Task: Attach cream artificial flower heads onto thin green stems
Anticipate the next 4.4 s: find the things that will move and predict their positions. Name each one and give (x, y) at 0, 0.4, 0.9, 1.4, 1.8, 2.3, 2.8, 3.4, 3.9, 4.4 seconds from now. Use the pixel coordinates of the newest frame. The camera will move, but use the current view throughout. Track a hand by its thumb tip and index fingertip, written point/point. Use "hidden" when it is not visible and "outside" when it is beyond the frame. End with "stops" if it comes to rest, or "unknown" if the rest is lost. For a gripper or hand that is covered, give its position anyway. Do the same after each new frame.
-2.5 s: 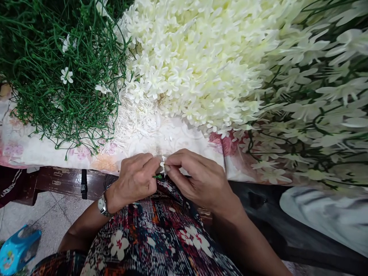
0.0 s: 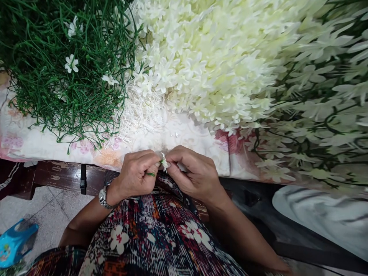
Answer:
thin green branched stem: (155, 171) (153, 172) (155, 172) (141, 169) (156, 176) (159, 165) (147, 156) (158, 149) (150, 147) (114, 157)
cream flower head: (164, 163) (163, 162) (163, 162) (162, 170) (166, 169) (171, 167) (147, 190) (172, 177) (171, 180) (121, 195)
cream flower head: hidden hidden hidden hidden hidden hidden hidden (187, 129) (178, 134) (136, 149)
left hand: (157, 164)/(161, 171) (158, 163)/(157, 173) (155, 164)/(154, 175) (150, 156)/(160, 152) (155, 173)/(167, 168) (154, 163)/(166, 162) (150, 151)/(157, 152) (171, 143)/(175, 140) (174, 138)/(173, 140) (137, 153)/(138, 147)
right hand: (169, 163)/(167, 165) (170, 163)/(166, 165) (169, 162)/(165, 165) (171, 174)/(165, 174) (166, 182)/(159, 177) (180, 163)/(177, 154) (235, 104)/(233, 102) (198, 131)/(195, 132) (183, 146)/(188, 131) (175, 135)/(170, 136)

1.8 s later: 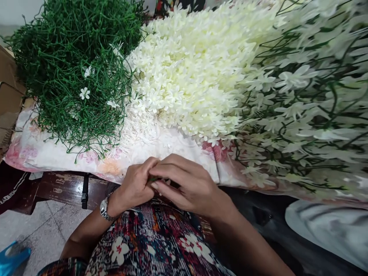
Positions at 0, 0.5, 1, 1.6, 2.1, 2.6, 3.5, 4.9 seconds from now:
thin green branched stem: (152, 179) (154, 169) (145, 163) (153, 158) (146, 155) (117, 162) (121, 165) (132, 178)
cream flower head: (160, 173) (163, 172) (144, 192) (166, 182) (164, 182) (122, 193) (131, 195) (144, 198)
cream flower head: hidden hidden hidden (175, 141) (168, 145) (134, 156) (139, 158) (150, 166)
left hand: (152, 179)/(162, 174) (150, 169)/(160, 168) (146, 159)/(153, 160) (163, 152)/(167, 150) (165, 148)/(164, 149) (135, 159)/(136, 155) (138, 159)/(138, 157) (147, 167)/(154, 167)
right hand: (159, 183)/(152, 178) (170, 168)/(166, 160) (211, 122)/(210, 120) (184, 143)/(181, 143) (173, 154)/(174, 142) (167, 146)/(163, 147) (169, 149)/(164, 149) (155, 168)/(150, 158)

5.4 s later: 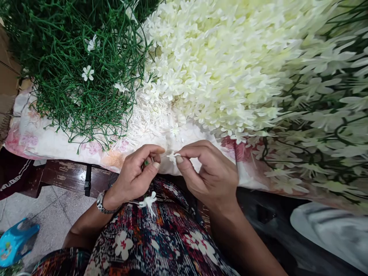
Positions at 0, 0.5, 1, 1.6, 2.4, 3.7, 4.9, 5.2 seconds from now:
thin green branched stem: (146, 164) (162, 168) (166, 163) (164, 164) (159, 162) (157, 159) (150, 160) (153, 160)
cream flower head: (149, 201) (162, 203) (163, 202) (161, 201) (160, 193) (156, 196) (134, 200) (136, 199)
cream flower head: (173, 156) (175, 169) (175, 163) (172, 164) (164, 161) (162, 157) (158, 157) (159, 161)
left hand: (160, 163)/(166, 154) (157, 171)/(173, 163) (165, 166)/(173, 158) (164, 163)/(167, 165) (158, 160)/(162, 162) (156, 157)/(160, 160) (155, 155)/(155, 158) (159, 159)/(158, 163)
right hand: (178, 160)/(176, 158) (182, 173)/(181, 171) (181, 167)/(177, 165) (178, 165)/(175, 165) (169, 162)/(167, 164) (168, 160)/(164, 162) (175, 166)/(171, 156) (167, 165)/(162, 162)

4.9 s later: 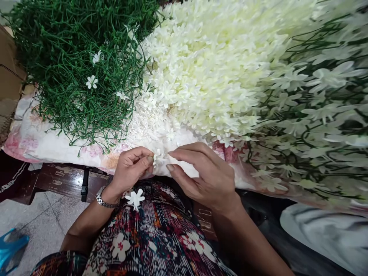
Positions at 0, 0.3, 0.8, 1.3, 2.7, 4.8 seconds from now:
cream flower head: (135, 199) (137, 198) (140, 202) (148, 202) (145, 199) hidden
left hand: (154, 157)/(154, 160) (159, 160)/(158, 165) (159, 161)/(159, 167) (155, 164)/(161, 165) (153, 163)/(158, 163) (138, 151)/(145, 144)
right hand: (173, 167)/(170, 156) (166, 166)/(161, 163) (167, 166)/(163, 165) (166, 164)/(163, 165) (169, 163)/(165, 165) (291, 132)/(285, 115)

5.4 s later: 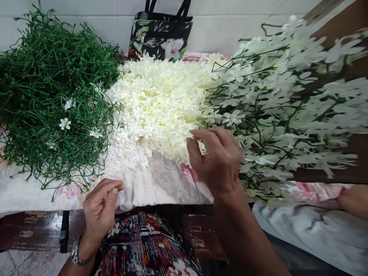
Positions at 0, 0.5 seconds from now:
right hand: (192, 142)/(189, 136) (151, 162)/(147, 165)

